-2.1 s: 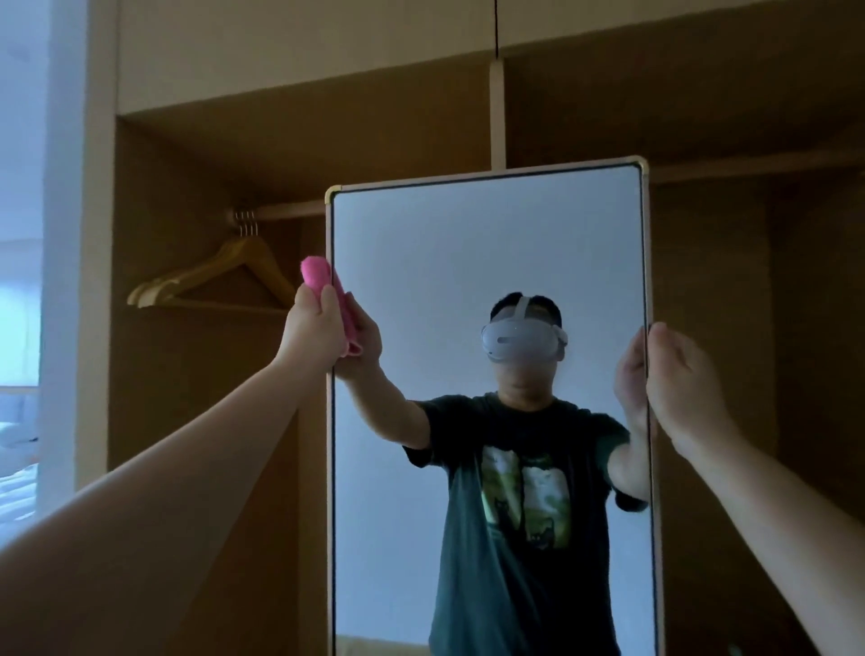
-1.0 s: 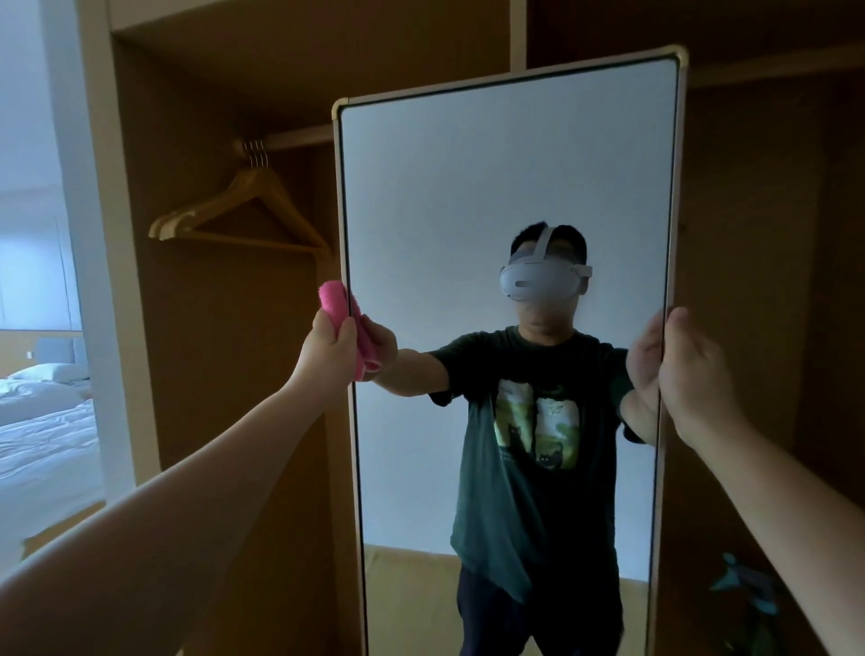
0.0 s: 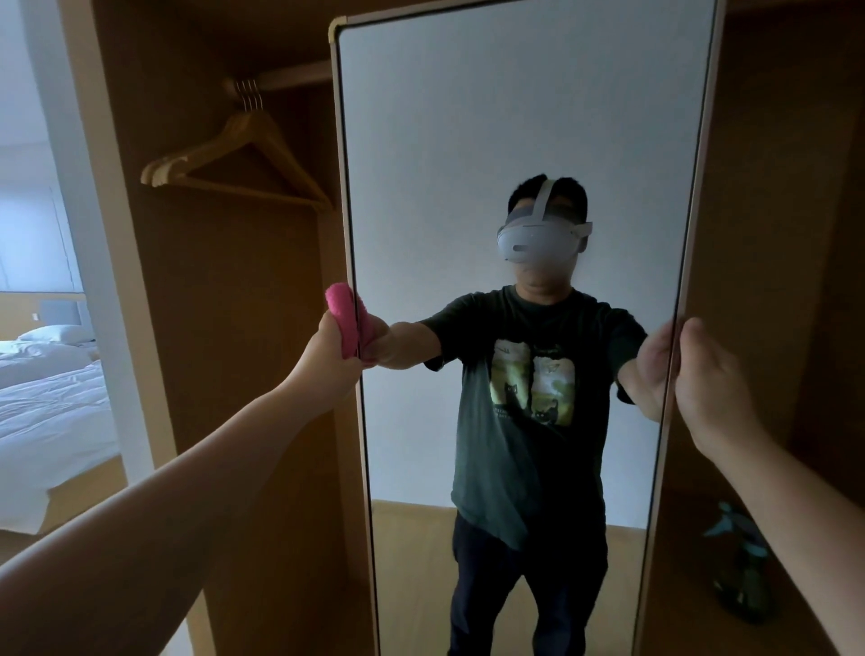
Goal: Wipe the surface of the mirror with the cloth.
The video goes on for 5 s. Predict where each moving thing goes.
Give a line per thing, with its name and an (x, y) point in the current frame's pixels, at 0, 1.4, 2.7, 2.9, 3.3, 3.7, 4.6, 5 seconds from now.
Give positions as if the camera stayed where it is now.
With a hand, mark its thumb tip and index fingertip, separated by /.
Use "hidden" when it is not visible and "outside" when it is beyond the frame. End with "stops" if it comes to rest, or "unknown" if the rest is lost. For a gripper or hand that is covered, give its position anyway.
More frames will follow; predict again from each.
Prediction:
pink cloth: (343, 318) (348, 390) (356, 486) (358, 498) (360, 521) (361, 546) (367, 597) (369, 623)
framed full-length mirror: (519, 345) (520, 366) (516, 395) (518, 401) (515, 409) (510, 424) (496, 539) (496, 539)
left hand: (358, 361)/(365, 329) (375, 422)/(352, 387) (362, 522)/(356, 469) (363, 532)/(358, 482) (362, 557)/(358, 504) (362, 582)/(363, 532) (374, 606)/(375, 583) (373, 648)/(371, 604)
right hand: (687, 300)/(643, 372) (677, 380)/(657, 405) (671, 481)/(628, 491) (669, 496)/(633, 507) (664, 527)/(643, 529) (653, 552)/(635, 550) (639, 619)/(632, 639) outside

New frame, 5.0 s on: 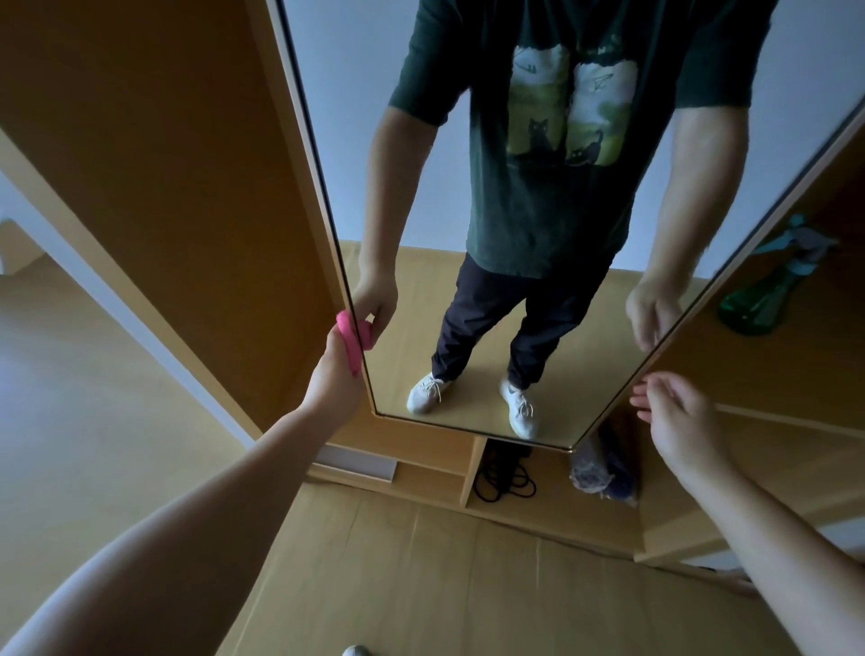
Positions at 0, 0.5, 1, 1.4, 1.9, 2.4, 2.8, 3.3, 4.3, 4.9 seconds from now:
pink cloth: (350, 341) (356, 363) (361, 385) (366, 401) (368, 403) (338, 394) (263, 339) (137, 244) outside outside
framed full-length mirror: (527, 183) (527, 183) (527, 183) (527, 183) (527, 183) (527, 183) (527, 183) (527, 183) outside outside
left hand: (356, 362)/(350, 324) (358, 384)/(356, 352) (360, 412)/(359, 377) (363, 432)/(361, 391) (364, 435)/(364, 403) (331, 418)/(327, 386) (244, 380)/(246, 319) (135, 275)/(153, 220) outside outside
right hand: (650, 380)/(635, 381) (617, 412)/(610, 404) (613, 437)/(606, 421) (611, 444)/(605, 426) (606, 451)/(600, 434) (585, 453)/(574, 442) (409, 368)/(394, 345) (139, 245)/(125, 186) outside unknown

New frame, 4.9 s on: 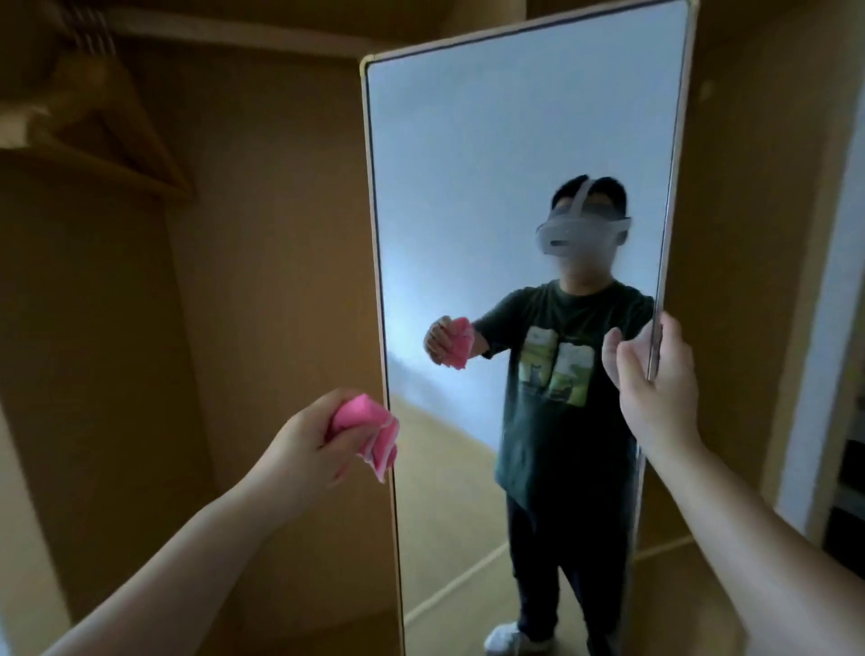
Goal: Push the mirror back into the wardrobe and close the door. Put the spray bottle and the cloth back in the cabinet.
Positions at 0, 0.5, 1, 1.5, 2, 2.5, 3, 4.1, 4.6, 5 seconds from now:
pink cloth: (366, 430) (351, 442) (341, 441) (339, 434) (333, 431) (337, 435) (429, 501) (638, 483) (608, 466) (622, 478)
framed full-length mirror: (520, 345) (537, 350) (521, 356) (500, 352) (474, 344) (463, 340) (484, 429) stops
left hand: (374, 424)/(382, 418) (357, 438)/(366, 424) (351, 432)/(360, 426) (348, 427)/(352, 417) (337, 425)/(347, 417) (343, 429)/(350, 419) (435, 497)/(442, 487) (645, 478)/(634, 469) (615, 462)/(605, 456) (624, 473)/(616, 469)
right hand: (626, 338)/(661, 310) (595, 378)/(635, 329) (527, 385)/(583, 329) (489, 368)/(533, 316) (461, 361)/(497, 306) (450, 365)/(487, 302) (535, 434)/(537, 389) (702, 458)/(695, 422) (627, 440)/(621, 414) (619, 441)/(618, 441)

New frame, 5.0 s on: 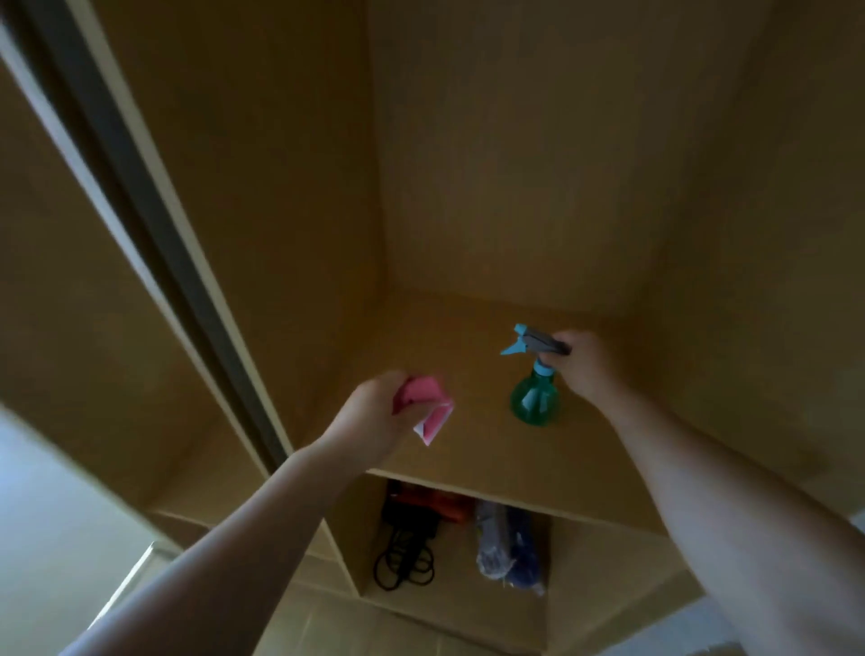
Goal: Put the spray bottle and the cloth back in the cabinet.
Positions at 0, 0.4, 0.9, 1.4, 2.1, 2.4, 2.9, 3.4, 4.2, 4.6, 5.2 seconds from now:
pink cloth: (426, 404) (380, 453) (165, 540) outside outside outside (77, 521) (184, 588) (238, 579) stops
green spray bottle: (537, 381) (484, 411) (324, 511) (25, 635) (63, 522) (51, 519) (129, 547) (229, 612) (301, 573) (301, 572) (323, 547)
left hand: (432, 400)/(432, 389) (387, 449)/(390, 431) (174, 536)/(177, 507) outside outside outside (75, 525)/(88, 508) (183, 589)/(191, 576) (237, 579)/(244, 566) stops
right hand: (542, 356)/(539, 355) (492, 379)/(485, 363) (314, 465)/(299, 450) (22, 581)/(1, 571) (54, 492)/(51, 487) (49, 492)/(50, 487) (133, 535)/(137, 537) (234, 602)/(238, 598) (303, 561)/(308, 551) (302, 592)/(308, 576) (309, 581)/(315, 556)

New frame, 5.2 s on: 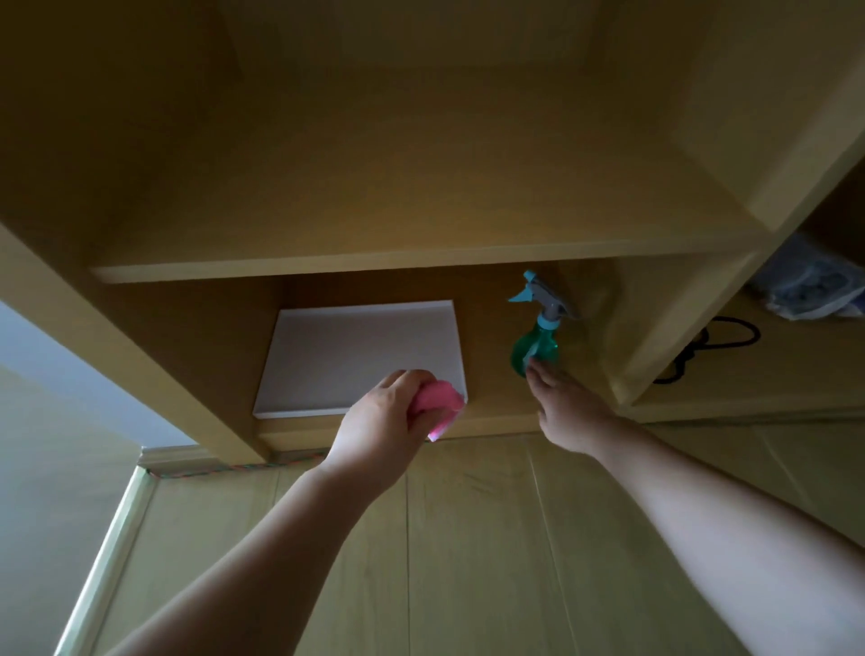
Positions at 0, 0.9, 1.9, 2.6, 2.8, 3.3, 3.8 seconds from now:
pink cloth: (438, 406) (407, 414) (380, 416) (363, 399) (359, 383) (370, 370) (369, 371)
left hand: (443, 402)/(439, 374) (422, 400)/(400, 357) (333, 366)/(341, 399) (313, 379)/(317, 351) (312, 368)/(318, 343) (315, 363)/(324, 341) (324, 392)/(337, 360)
right hand: (539, 400)/(528, 355) (409, 436)/(394, 387) (449, 384)/(428, 367) (408, 374)/(398, 383) (402, 367)/(390, 348) (410, 375)/(402, 333) (421, 385)/(408, 348)

